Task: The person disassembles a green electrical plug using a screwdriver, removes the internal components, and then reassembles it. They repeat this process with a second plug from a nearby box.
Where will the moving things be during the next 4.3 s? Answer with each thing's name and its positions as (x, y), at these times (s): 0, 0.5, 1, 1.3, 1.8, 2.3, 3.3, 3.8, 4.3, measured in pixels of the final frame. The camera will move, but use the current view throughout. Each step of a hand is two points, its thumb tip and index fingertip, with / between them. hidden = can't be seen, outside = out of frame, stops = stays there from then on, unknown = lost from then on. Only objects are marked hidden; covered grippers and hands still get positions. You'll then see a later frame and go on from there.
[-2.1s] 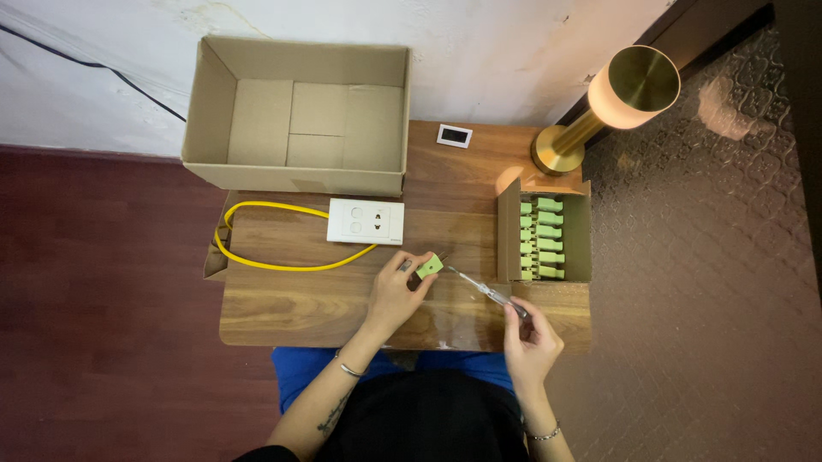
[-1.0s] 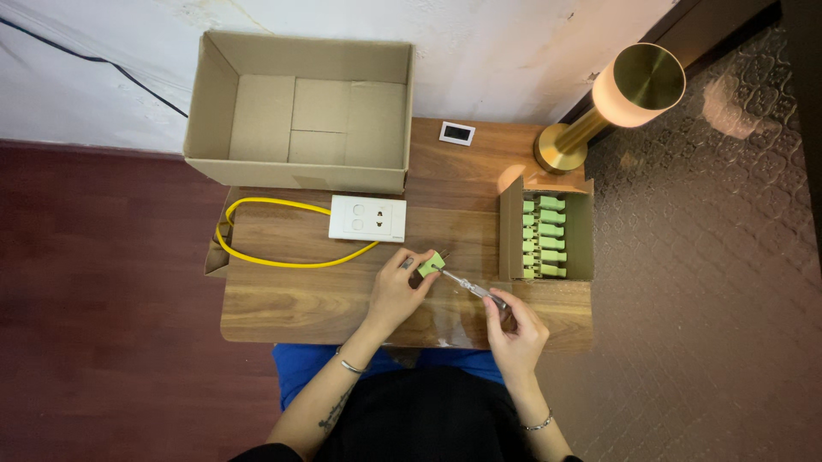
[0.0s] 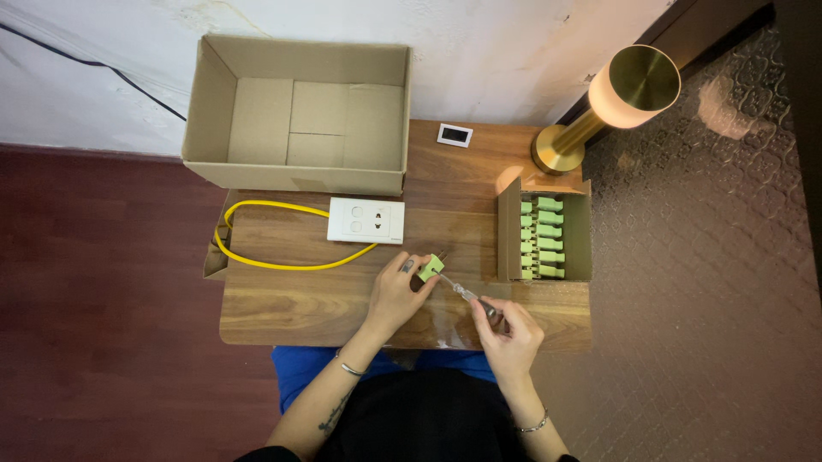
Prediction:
right hand: (474, 302)/(481, 303) (469, 304)/(478, 306) (468, 301)/(474, 300) (467, 301)/(473, 298) (466, 297)/(464, 292) (468, 301)/(462, 285) (472, 289)/(475, 264) (468, 296)/(468, 284) (479, 290)/(469, 288)

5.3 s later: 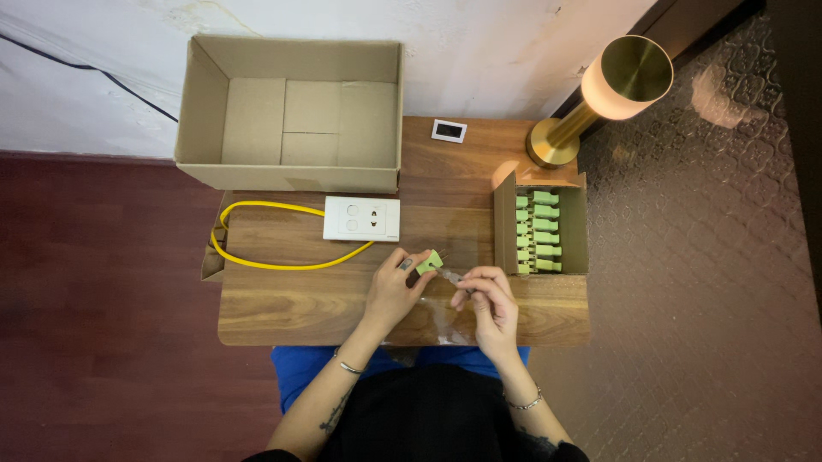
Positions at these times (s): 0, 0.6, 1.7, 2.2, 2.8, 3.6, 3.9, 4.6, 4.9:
clear-handled screwdriver: (456, 280) (460, 279) (479, 260) (470, 242) stops
left hand: (435, 274)/(430, 255) (436, 274)/(430, 256) (435, 275)/(430, 257) (434, 275)/(429, 258) (428, 288)/(428, 268) (425, 292)/(428, 267) (426, 291)/(427, 265) stops
right hand: (479, 289)/(459, 286) (464, 288)/(470, 276) (477, 295)/(478, 292) (479, 287)/(484, 284) (438, 290)/(433, 266) (439, 291)/(433, 268) (447, 283)/(445, 260) (445, 260)/(435, 244) (444, 260)/(432, 249)

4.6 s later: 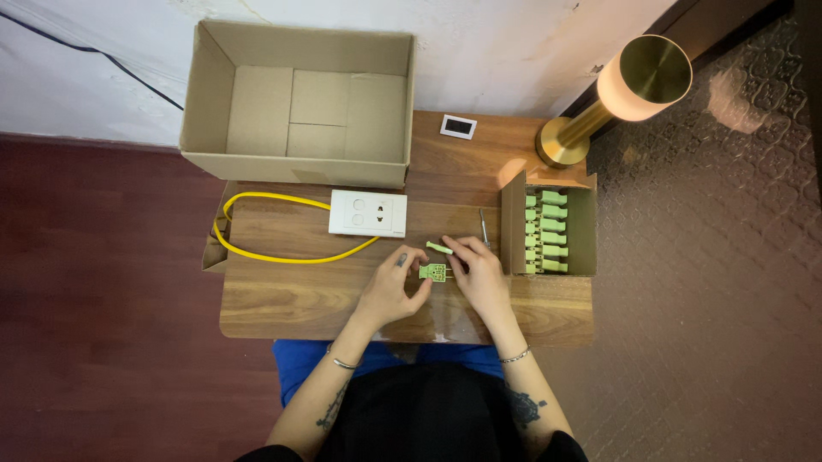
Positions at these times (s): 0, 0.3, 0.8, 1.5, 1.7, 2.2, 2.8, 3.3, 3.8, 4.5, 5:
brass plug prong: hidden hidden (450, 269) (450, 269) (449, 270) (452, 255) stops
brass plug prong: hidden hidden (450, 277) (450, 277) (449, 277) (449, 277) (448, 278) (447, 277) (450, 263) (452, 257) (452, 257)
left hand: (431, 282)/(427, 263) (431, 282)/(427, 265) (433, 283)/(433, 263) (435, 281)/(433, 264) (435, 281)/(434, 264) (433, 281)/(432, 265) (433, 281)/(433, 265) (434, 280)/(434, 265) (434, 282)/(434, 265) (431, 279)/(434, 264) (369, 251)/(368, 245)
right hand: (450, 258)/(440, 241) (449, 257)/(438, 247) (453, 252)/(443, 236) (460, 274)/(457, 270) (457, 273)/(454, 272) (463, 262)/(461, 262) (457, 279)/(453, 273) (454, 280)/(449, 279) (463, 270)/(459, 267) (445, 278)/(447, 265) (439, 281)/(445, 267)

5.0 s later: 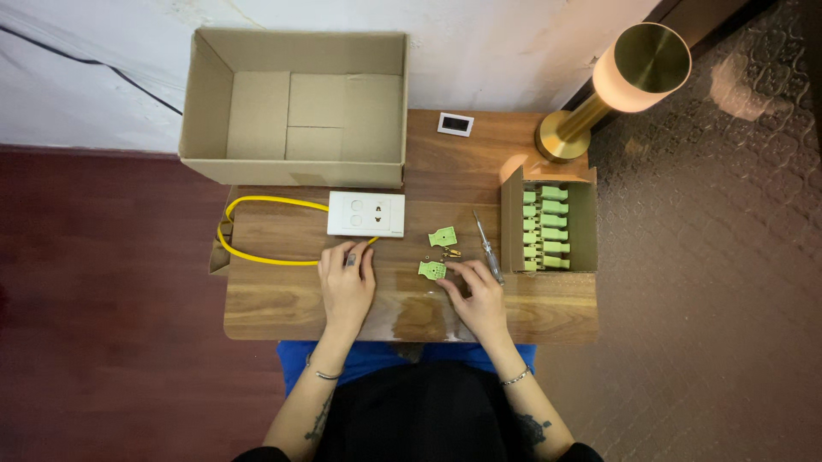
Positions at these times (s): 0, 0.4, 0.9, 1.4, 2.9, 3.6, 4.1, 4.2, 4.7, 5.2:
brass plug prong: (451, 255) (451, 255) (451, 255) (451, 255) (446, 277) stops
left hand: (367, 252)/(366, 246) (396, 269)/(398, 272) (403, 275)/(417, 276) stops
right hand: (439, 281)/(444, 266) (439, 281)/(443, 266) (440, 282)/(443, 266) (444, 277)/(446, 265) (453, 279)/(447, 279) (451, 280)/(445, 277) (450, 281)/(442, 280) (452, 279)/(443, 276) (461, 255)/(459, 253) (457, 267)/(452, 267)

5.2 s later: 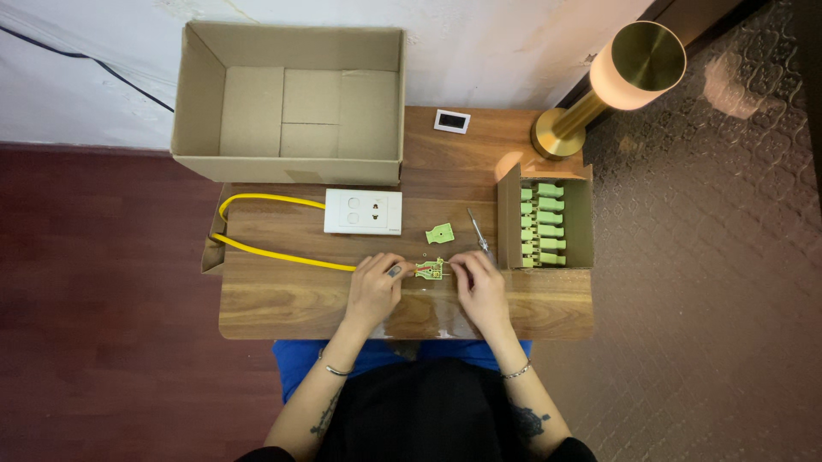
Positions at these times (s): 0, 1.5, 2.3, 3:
right hand: (454, 264)/(450, 264) (440, 276)/(439, 270) (453, 260)/(442, 254) (450, 244)/(437, 228)

